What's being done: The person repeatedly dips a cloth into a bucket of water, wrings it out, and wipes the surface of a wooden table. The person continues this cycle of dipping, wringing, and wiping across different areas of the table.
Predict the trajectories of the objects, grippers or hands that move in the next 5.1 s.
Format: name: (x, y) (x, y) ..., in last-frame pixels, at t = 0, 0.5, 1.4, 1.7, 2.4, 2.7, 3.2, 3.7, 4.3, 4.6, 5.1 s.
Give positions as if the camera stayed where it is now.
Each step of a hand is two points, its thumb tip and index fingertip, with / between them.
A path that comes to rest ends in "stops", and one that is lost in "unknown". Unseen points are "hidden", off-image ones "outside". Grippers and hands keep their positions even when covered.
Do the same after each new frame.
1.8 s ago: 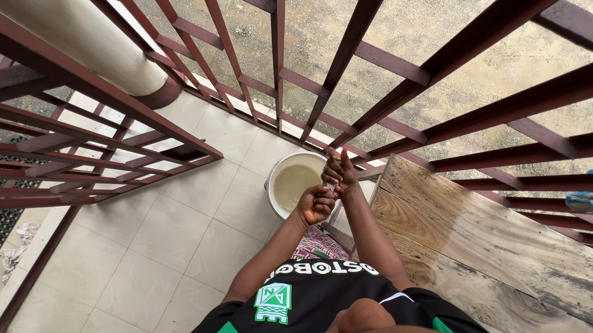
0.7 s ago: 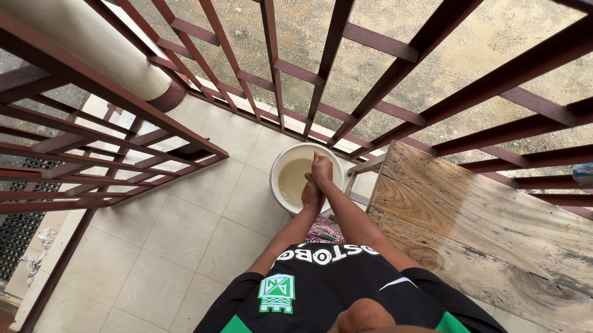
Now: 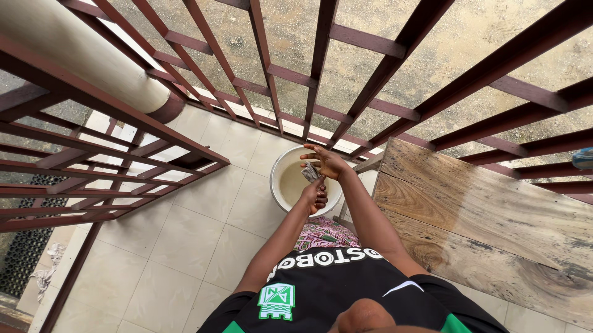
small grey-white cloth: (311, 174) (328, 169) hidden hidden (319, 181) (309, 159) (325, 169) (368, 203) (392, 227) (396, 240) (404, 235)
left hand: (323, 174)/(321, 188) (321, 160)/(323, 176) (328, 181)/(323, 181) (329, 181)/(318, 180) (323, 183)/(313, 180) (317, 170)/(312, 167) (331, 184)/(316, 171) (339, 187)/(341, 189) (381, 219)/(389, 216) (379, 229)/(385, 212) (391, 228)/(386, 220)
right hand: (316, 147)/(306, 147) (333, 135)/(324, 110) (308, 154)/(314, 170) (315, 152)/(317, 170) (326, 146)/(320, 161) (319, 161)/(308, 173) (336, 169)/(329, 171) (409, 222)/(405, 218) (388, 248)/(395, 229) (411, 252)/(405, 241) (424, 248)/(434, 246)

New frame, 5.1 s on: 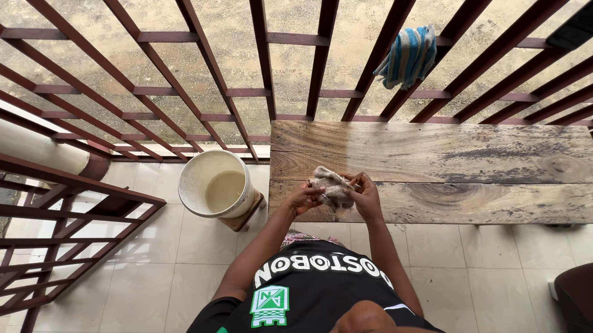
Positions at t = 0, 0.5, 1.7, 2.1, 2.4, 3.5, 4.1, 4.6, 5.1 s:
small grey-white cloth: (332, 189) (328, 196) (320, 176) (307, 184) (305, 180) (292, 221) (301, 173) (292, 127) (323, 127)
left hand: (323, 189)/(319, 186) (311, 194)/(301, 192) (317, 187)/(314, 182) (286, 194)/(284, 194) (283, 195)/(281, 196) (271, 196)/(274, 203) (295, 187)/(291, 193) stops
right hand: (345, 189)/(352, 184) (341, 196)/(338, 179) (315, 175)/(317, 171) (307, 191)/(307, 176) (309, 176)/(302, 165) (304, 234)/(290, 230) (306, 183)/(298, 176) (295, 132)/(289, 128) (316, 126)/(319, 123)

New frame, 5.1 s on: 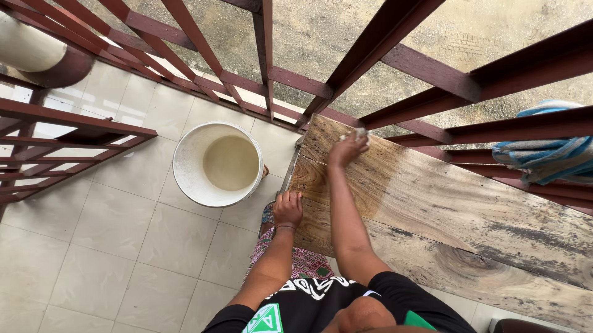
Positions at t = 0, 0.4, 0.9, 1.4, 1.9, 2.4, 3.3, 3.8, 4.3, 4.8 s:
small grey-white cloth: (359, 137) (363, 144) (343, 187) (307, 235) (328, 211) (319, 185) (318, 240) (377, 189) (368, 211) (402, 170)
left hand: (300, 194)/(295, 198) (298, 195)/(293, 199) (298, 196)/(293, 199) (299, 196)/(293, 199) (301, 196)/(294, 199) (304, 197)/(297, 201) (323, 218)/(313, 207) (329, 224)/(318, 199) (332, 226)/(319, 197) (334, 227)/(321, 197)
right hand: (350, 133)/(355, 129) (359, 155)/(360, 146) (346, 196)/(341, 189) (311, 252)/(303, 241) (328, 222)/(323, 218) (320, 196)/(317, 191) (305, 252)/(306, 247) (376, 194)/(374, 189) (368, 216)/(367, 213) (404, 177)/(402, 168)

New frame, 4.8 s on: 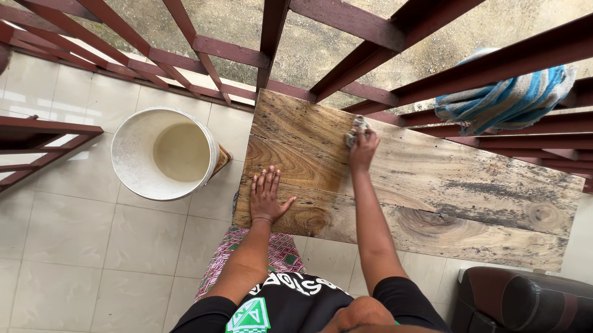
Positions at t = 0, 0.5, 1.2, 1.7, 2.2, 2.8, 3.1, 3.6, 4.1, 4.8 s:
small grey-white cloth: (357, 130) (334, 109) (330, 135) (328, 132) (323, 173) (326, 219) (340, 177) (318, 229) (325, 228) (363, 237)
right hand: (359, 137)/(356, 129) (331, 112)/(329, 107) (326, 149)/(325, 144) (328, 140)/(326, 136) (324, 179)/(321, 174) (323, 225)/(322, 217) (337, 186)/(337, 179) (316, 239)/(314, 230) (325, 237)/(323, 230) (355, 243)/(356, 237)

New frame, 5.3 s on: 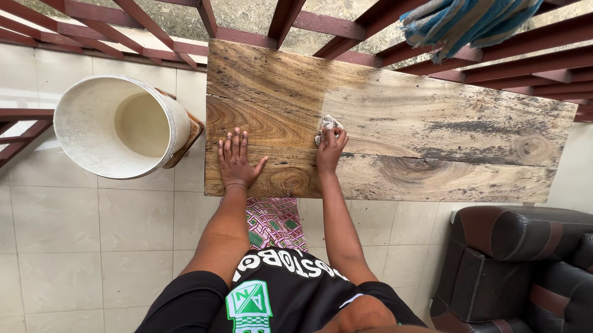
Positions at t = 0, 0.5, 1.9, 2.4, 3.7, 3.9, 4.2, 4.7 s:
small grey-white cloth: (328, 129) (326, 138) (332, 63) (266, 99) (134, 151) (116, 159) (134, 163) (142, 150)
left hand: (265, 156)/(244, 131) (269, 157)/(248, 130) (266, 154)/(245, 127) (271, 155)/(248, 129) (106, 154)/(104, 153) (112, 145)/(126, 153) (130, 138)/(151, 143) (124, 132)/(138, 137)
right hand: (323, 138)/(322, 132) (322, 140)/(322, 137) (333, 73)/(329, 64) (273, 100)/(269, 90) (133, 162)/(130, 157) (127, 166)/(125, 161) (139, 183)/(132, 183) (136, 121)/(129, 121)

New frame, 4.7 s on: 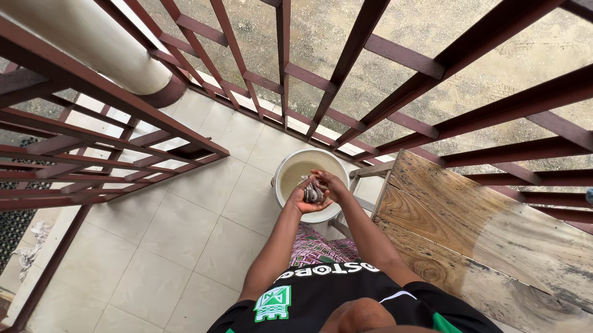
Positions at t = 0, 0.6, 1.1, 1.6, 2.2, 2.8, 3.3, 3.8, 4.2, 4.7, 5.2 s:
small grey-white cloth: (313, 192) (315, 180) (312, 181) (307, 177) (331, 178) (319, 179) (317, 178) (321, 187) hidden hidden hidden
left hand: (311, 176)/(316, 182) (322, 187)/(322, 190) (319, 183)/(311, 183) (313, 173)/(314, 183) (327, 179)/(331, 181) (326, 184)/(314, 181) (327, 185)/(315, 180) (327, 190)/(317, 190) (306, 179)/(299, 188) (303, 184)/(304, 183) (309, 175)/(309, 176)
right hand: (319, 170)/(311, 169) (305, 170)/(295, 166) (305, 169)/(302, 174) (312, 162)/(300, 164) (340, 140)/(334, 149) (322, 147)/(320, 167) (326, 149)/(323, 167) (326, 154)/(323, 167) (317, 193)/(300, 173) (312, 183)/(313, 184) (310, 181)/(313, 182)

